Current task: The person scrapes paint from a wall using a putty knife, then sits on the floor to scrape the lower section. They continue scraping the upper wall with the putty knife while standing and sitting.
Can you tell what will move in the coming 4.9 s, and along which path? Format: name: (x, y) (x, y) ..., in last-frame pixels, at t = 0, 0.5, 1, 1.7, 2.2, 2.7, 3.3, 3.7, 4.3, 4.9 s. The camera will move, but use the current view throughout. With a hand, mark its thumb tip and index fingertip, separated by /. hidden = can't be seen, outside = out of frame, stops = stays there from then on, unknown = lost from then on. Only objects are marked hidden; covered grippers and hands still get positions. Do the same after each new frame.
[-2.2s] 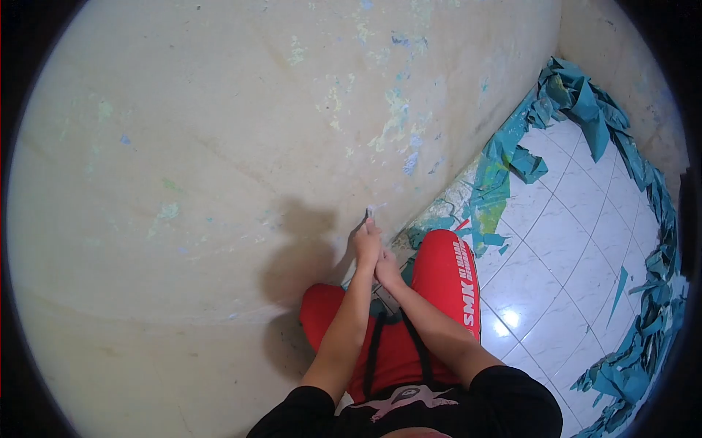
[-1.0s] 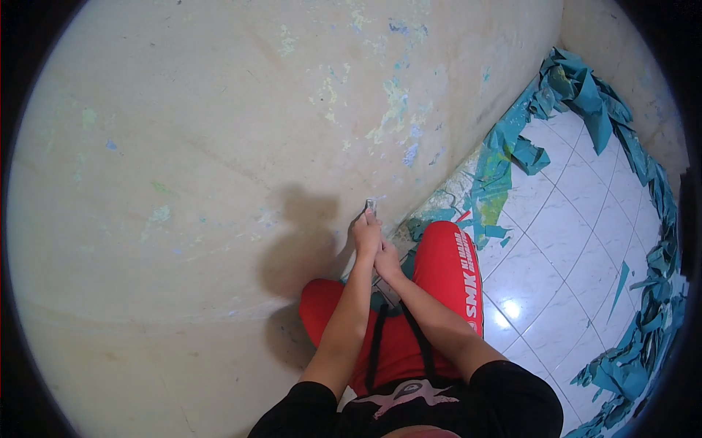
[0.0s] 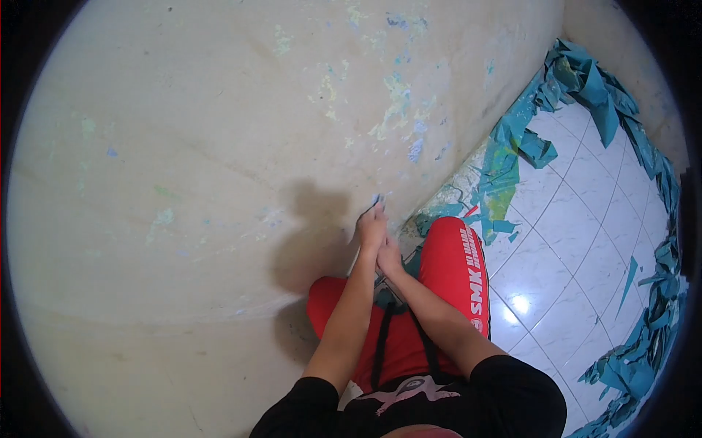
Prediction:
left hand: (376, 205)/(382, 214) (381, 205)/(389, 215) (381, 203)/(391, 209) (379, 205)/(390, 215) (376, 205)/(385, 211) (397, 203)/(401, 204) (378, 207)/(387, 210) (379, 204)/(389, 201) (380, 203)/(388, 198) (377, 201)/(386, 196)
right hand: (379, 233)/(375, 236) (389, 231)/(385, 231) (390, 230)/(393, 219) (388, 232)/(389, 221) (383, 230)/(383, 227) (400, 216)/(398, 211) (394, 227)/(397, 216) (400, 222)/(399, 208) (401, 219)/(399, 206) (402, 216)/(400, 205)

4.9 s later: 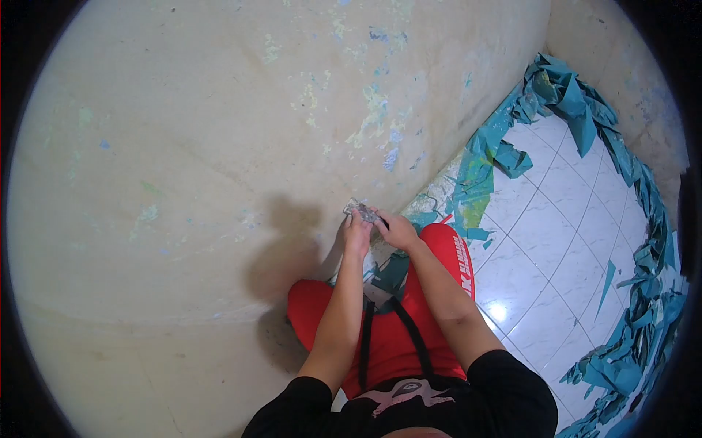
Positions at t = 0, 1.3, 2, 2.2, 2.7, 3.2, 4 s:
putty knife with black handle: (367, 215) (355, 229) (352, 227) (370, 208) (346, 229) (354, 223) (388, 172)
left hand: (353, 208)/(362, 203) (319, 304)/(309, 291) (320, 300)/(312, 290) (317, 302)/(310, 292) stops
right hand: (377, 223)/(375, 212) (349, 233)/(354, 219) (346, 230)/(351, 217) (363, 213)/(363, 206) (340, 233)/(344, 221) (354, 220)/(350, 225) (385, 176)/(392, 164)

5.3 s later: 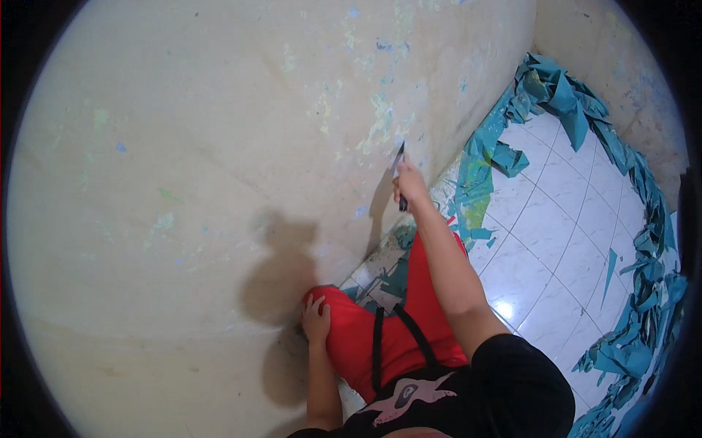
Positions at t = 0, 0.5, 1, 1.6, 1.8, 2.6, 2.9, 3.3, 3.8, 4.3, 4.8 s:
putty knife with black handle: (401, 166) (411, 165) (404, 169) (404, 157) (407, 155) (389, 177) (390, 176) (392, 174) (402, 169) (397, 171) (392, 171)
right hand: (399, 164)/(401, 153) (408, 160)/(404, 156) (400, 166)/(396, 160) (399, 158)/(402, 144) (402, 155)/(405, 144) (386, 183)/(391, 168) (385, 178)/(392, 166) (389, 172)/(392, 160) (397, 168)/(396, 161) (391, 173)/(396, 159) (386, 172)/(391, 159)

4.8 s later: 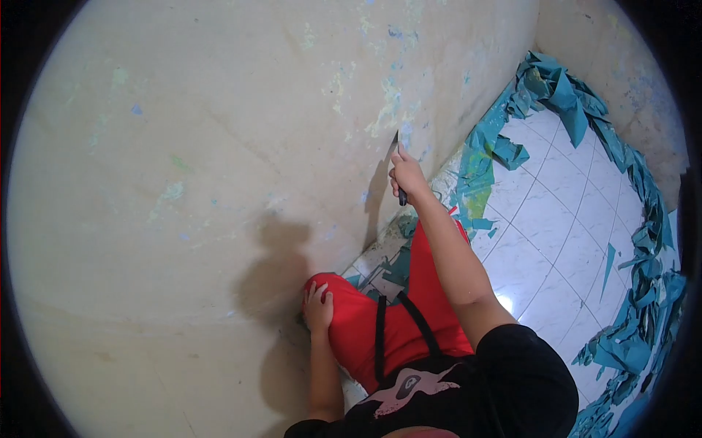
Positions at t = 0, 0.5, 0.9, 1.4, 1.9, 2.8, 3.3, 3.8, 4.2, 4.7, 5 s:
putty knife with black handle: (398, 154) (389, 159) (390, 156) (394, 155) (390, 154) (403, 152) (414, 151) (414, 145) (415, 140) (413, 130) (415, 127)
right hand: (393, 155)/(397, 143) (385, 157)/(391, 144) (384, 159)/(390, 146) (391, 150)/(393, 140) (385, 155)/(391, 142) (397, 150)/(399, 142) (407, 152)/(409, 142) (409, 144)/(414, 136) (411, 140)/(413, 130) (409, 131)/(412, 123) (412, 126)/(416, 117)

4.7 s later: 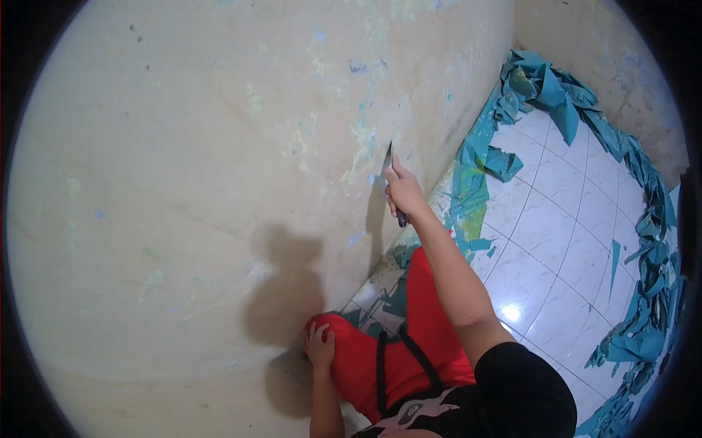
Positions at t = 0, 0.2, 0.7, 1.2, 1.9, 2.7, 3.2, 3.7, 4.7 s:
putty knife with black handle: (394, 169) (396, 165) (388, 237) hidden hidden hidden hidden (325, 289) hidden
left hand: (332, 333)/(327, 324) (330, 333)/(325, 325) (331, 334)/(325, 327) (345, 306)/(341, 299) (336, 305)/(337, 300) (362, 302)/(364, 295) (358, 302)/(363, 293) (349, 290)/(324, 273) unknown
right hand: (389, 172)/(393, 159) (391, 166)/(395, 153) (395, 237)/(388, 261) (365, 296)/(353, 275) (358, 295)/(344, 277) (374, 313)/(361, 297) (377, 320)/(364, 304) (369, 311)/(351, 291) unknown

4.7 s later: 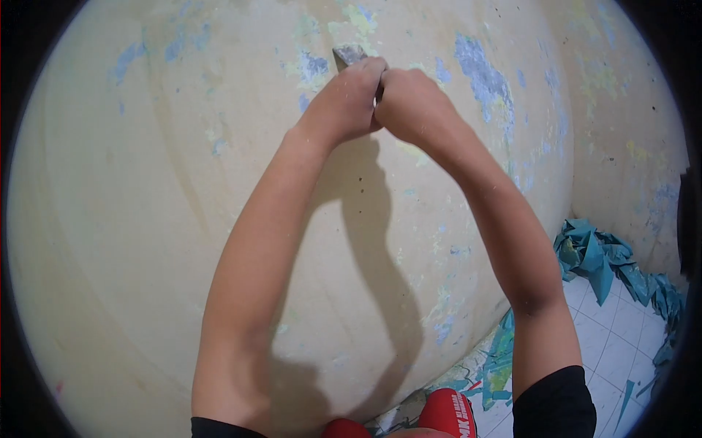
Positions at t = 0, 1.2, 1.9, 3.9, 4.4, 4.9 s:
putty knife with black handle: (353, 58) (344, 39) (338, 47) hidden (449, 400) hidden
left hand: (386, 102)/(381, 82) (385, 79)/(380, 57) (381, 88)/(378, 63) (343, 416)/(342, 398) (376, 424)/(366, 411) unknown
right hand: (388, 106)/(389, 98) (390, 77)/(389, 74) (386, 85)/(384, 82) (507, 379)/(504, 376) (455, 419)/(459, 408) unknown

